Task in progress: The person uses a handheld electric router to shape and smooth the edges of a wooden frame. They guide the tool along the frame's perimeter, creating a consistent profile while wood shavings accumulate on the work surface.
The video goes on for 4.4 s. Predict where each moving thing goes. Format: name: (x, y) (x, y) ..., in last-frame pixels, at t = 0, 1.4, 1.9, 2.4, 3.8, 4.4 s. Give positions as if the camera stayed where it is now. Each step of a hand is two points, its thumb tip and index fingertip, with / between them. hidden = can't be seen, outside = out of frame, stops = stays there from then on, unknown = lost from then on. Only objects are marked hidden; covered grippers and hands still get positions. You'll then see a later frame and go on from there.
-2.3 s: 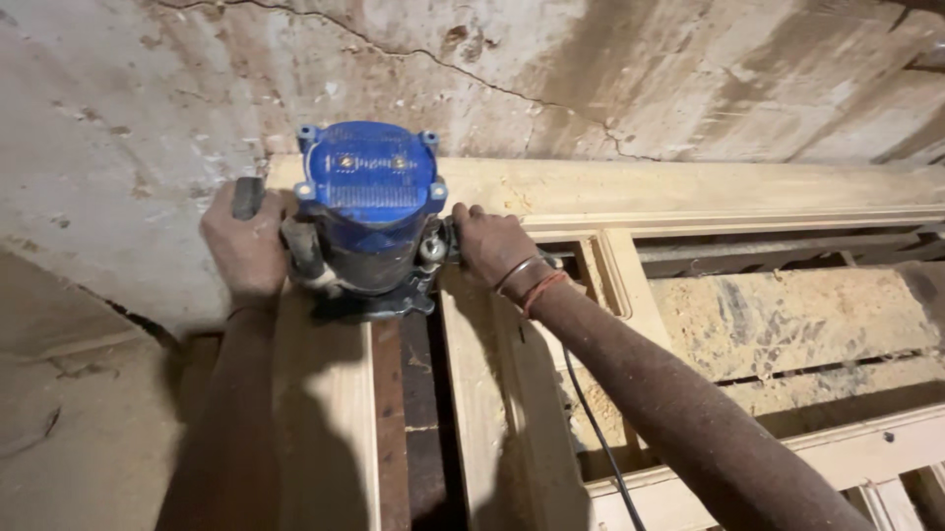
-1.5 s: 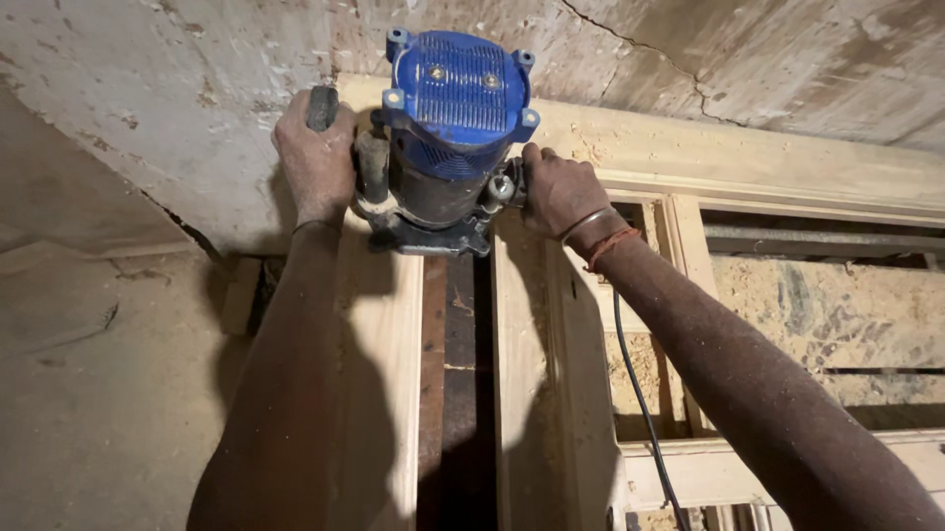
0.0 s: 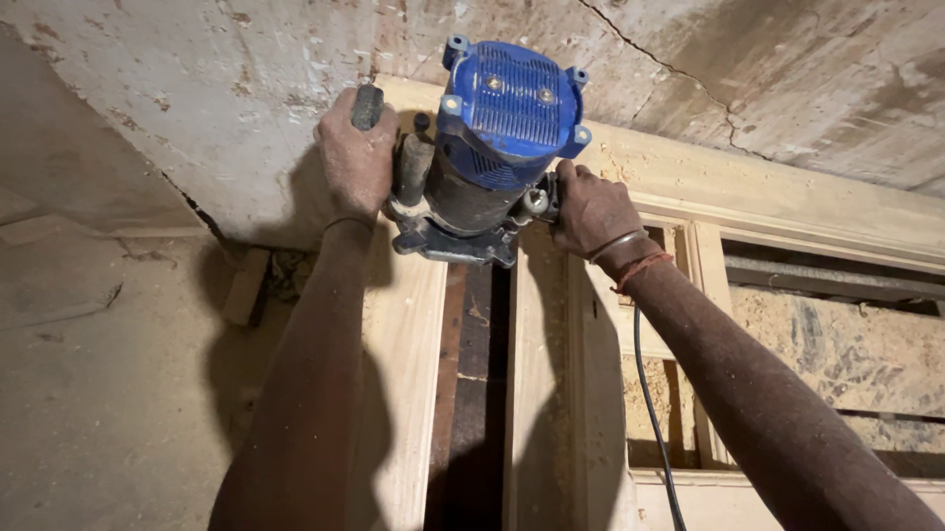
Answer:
blue and black electric router: (487, 159) (490, 160) (487, 161) (486, 163) outside outside
left hand: (388, 110)/(376, 111) (385, 108)/(374, 106) (384, 106)/(374, 104) (391, 103)/(378, 101) outside outside
right hand: (563, 223)/(569, 179) (561, 223)/(568, 179) (560, 226)/(568, 181) (560, 229)/(570, 183) outside outside

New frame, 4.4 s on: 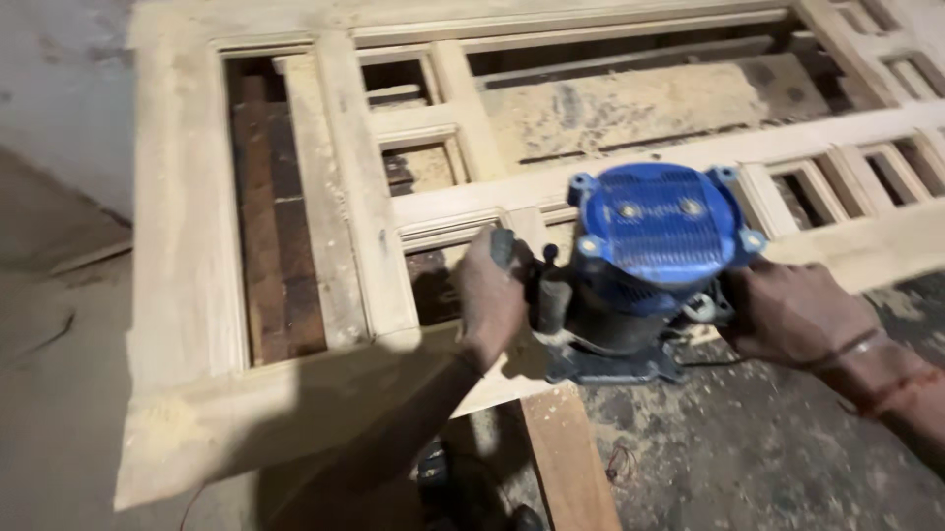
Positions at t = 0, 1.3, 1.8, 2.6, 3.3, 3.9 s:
blue and black electric router: (638, 280) (808, 231) (634, 177) (596, 178) (590, 191) (595, 184)
left hand: (512, 253)/(512, 244) (721, 208)/(703, 215) (565, 181)/(552, 191) (542, 194)/(530, 200) (536, 199)/(524, 208) (539, 204)/(530, 212)
right hand: (731, 331)/(738, 280) (859, 261)/(850, 212) (679, 183)/(673, 170) (638, 183)/(628, 141) (620, 187)/(613, 143) (627, 179)/(618, 149)

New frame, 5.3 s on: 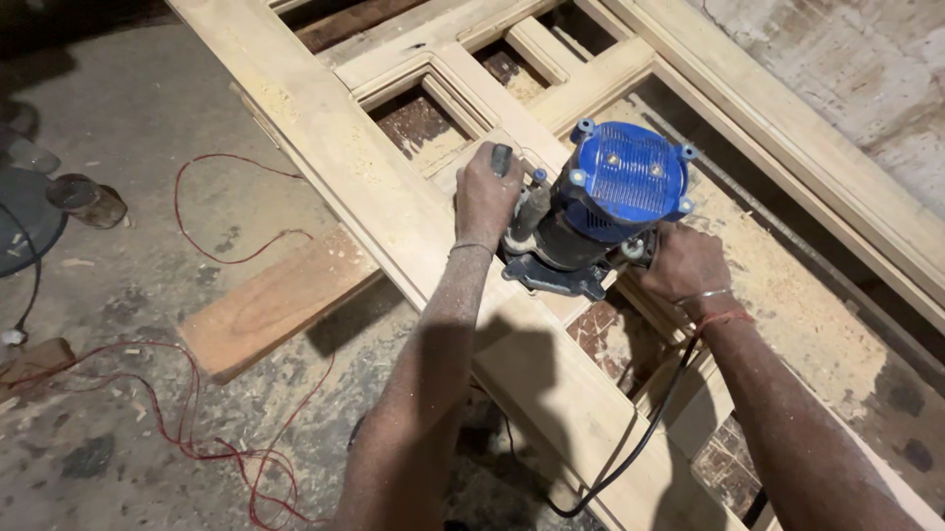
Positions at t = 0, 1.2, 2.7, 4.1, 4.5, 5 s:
blue and black electric router: (598, 214) (583, 227) (495, 207) (516, 208) (521, 211) (538, 215)
left hand: (518, 157)/(507, 156) (504, 164)/(496, 171) (407, 176)/(392, 151) (462, 163)/(463, 154) (465, 162)/(464, 146) (483, 163)/(478, 163)
right hand: (627, 269)/(656, 236) (622, 269)/(642, 261) (622, 262)/(618, 259) (620, 259)/(619, 247) (621, 259)/(619, 245) (626, 269)/(623, 254)

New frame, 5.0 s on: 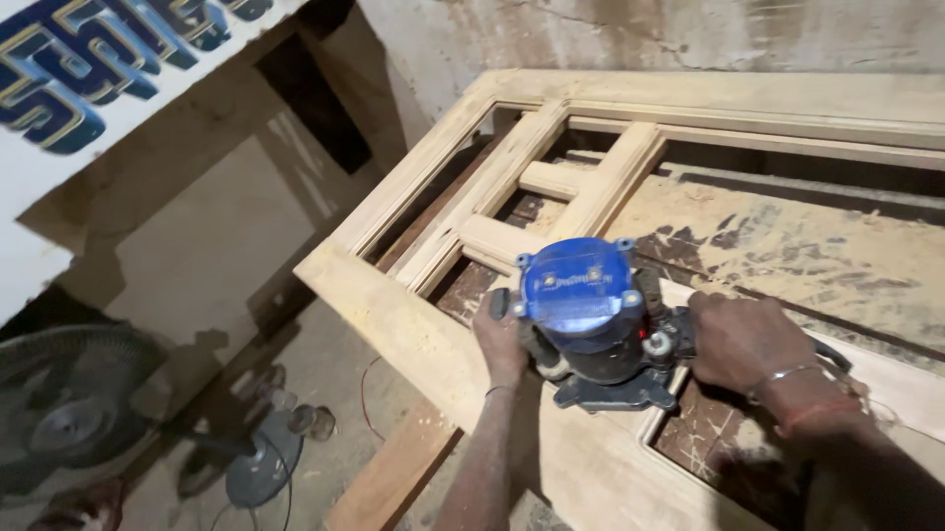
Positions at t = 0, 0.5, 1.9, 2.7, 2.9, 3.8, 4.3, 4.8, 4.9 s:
blue and black electric router: (591, 324) (608, 321) (673, 293) (689, 288) (694, 286) (705, 284) (698, 286) stops
left hand: (520, 299)/(519, 301) (527, 295)/(529, 303) (547, 290)/(548, 292) (561, 282)/(556, 281) (565, 280)/(561, 279) (567, 276)/(561, 271) (571, 276)/(561, 269) (574, 275)/(562, 263) (575, 273)/(565, 262)
right hand: (716, 345)/(710, 328) (727, 358)/(729, 337) (760, 348)/(760, 289) (776, 352)/(801, 303) (787, 346)/(805, 303) (787, 354)/(799, 304) (790, 355)/(804, 317) stops

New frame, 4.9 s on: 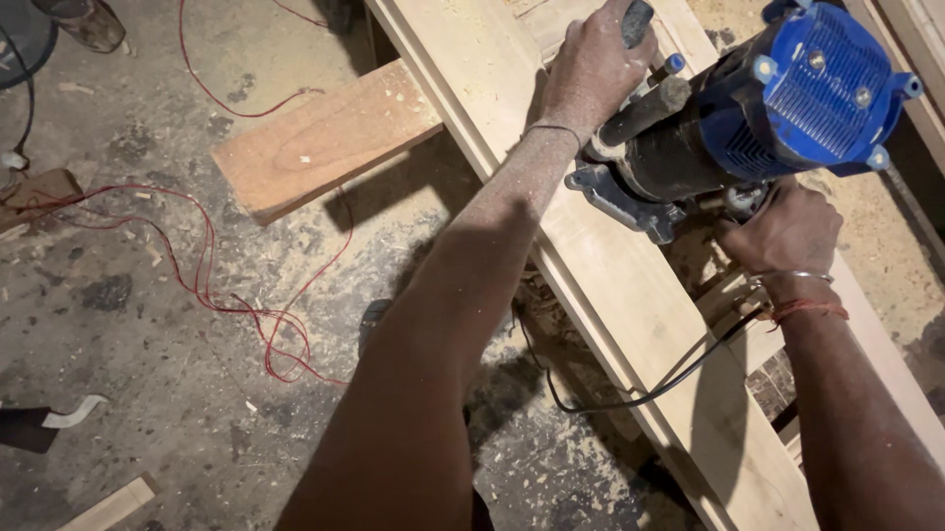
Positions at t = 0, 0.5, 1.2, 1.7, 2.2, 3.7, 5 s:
blue and black electric router: (738, 125) (728, 142) (743, 161) (767, 147) (772, 145) (739, 163) (742, 163)
left hand: (648, 33)/(640, 10) (650, 42)/(638, 26) (662, 53)/(649, 28) (684, 48)/(666, 29) (698, 47)/(679, 27) (670, 57)/(658, 25) (678, 51)/(665, 25)
right hand: (728, 224)/(763, 203) (721, 227)/(760, 208) (717, 244)/(764, 204) (731, 220)/(771, 180) (729, 219)/(774, 180) (718, 261)/(759, 263) (719, 259)/(763, 261)

